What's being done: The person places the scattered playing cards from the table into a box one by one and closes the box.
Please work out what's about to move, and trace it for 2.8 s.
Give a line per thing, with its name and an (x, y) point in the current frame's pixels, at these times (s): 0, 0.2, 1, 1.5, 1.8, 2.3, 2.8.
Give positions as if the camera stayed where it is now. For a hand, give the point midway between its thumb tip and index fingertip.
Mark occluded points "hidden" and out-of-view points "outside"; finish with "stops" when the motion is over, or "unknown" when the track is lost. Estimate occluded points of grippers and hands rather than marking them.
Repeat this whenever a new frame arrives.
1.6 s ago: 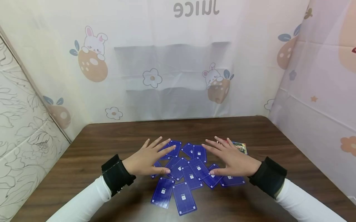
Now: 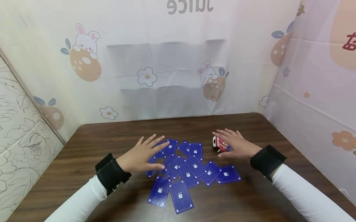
left hand: (171, 155) (171, 155) (176, 149) (178, 148) stops

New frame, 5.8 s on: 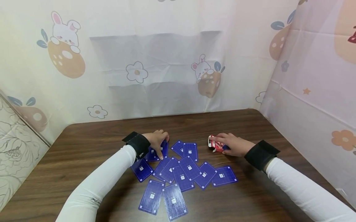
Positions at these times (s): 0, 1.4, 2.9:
left hand: (171, 150) (165, 153) (156, 147)

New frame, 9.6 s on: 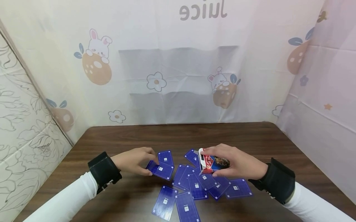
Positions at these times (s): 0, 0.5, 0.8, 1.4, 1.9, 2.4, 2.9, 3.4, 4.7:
blue-backed playing card: (160, 170) (168, 164) (172, 162) (182, 160) (186, 161) (192, 162) (193, 163) (194, 162) hidden
left hand: (160, 171) (168, 167) (171, 165) (180, 165) (186, 166) (193, 168) (197, 168) (190, 161) (191, 164)

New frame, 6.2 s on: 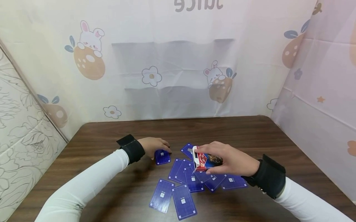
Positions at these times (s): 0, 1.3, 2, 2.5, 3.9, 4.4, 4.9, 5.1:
blue-backed playing card: (162, 155) (156, 155) (153, 153) (171, 155) (182, 162) (189, 164) stops
left hand: (167, 157) (160, 156) (151, 154) (169, 155) (181, 162) (189, 163) stops

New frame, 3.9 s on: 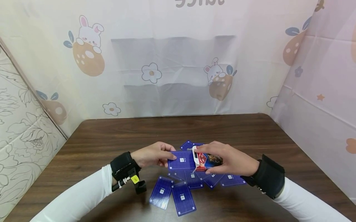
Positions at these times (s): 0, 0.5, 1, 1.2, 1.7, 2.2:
blue-backed playing card: (182, 160) (189, 161) (189, 161) (189, 160) (189, 160) hidden
left hand: (181, 159) (189, 160) (189, 159) (187, 160) (191, 161) (194, 162)

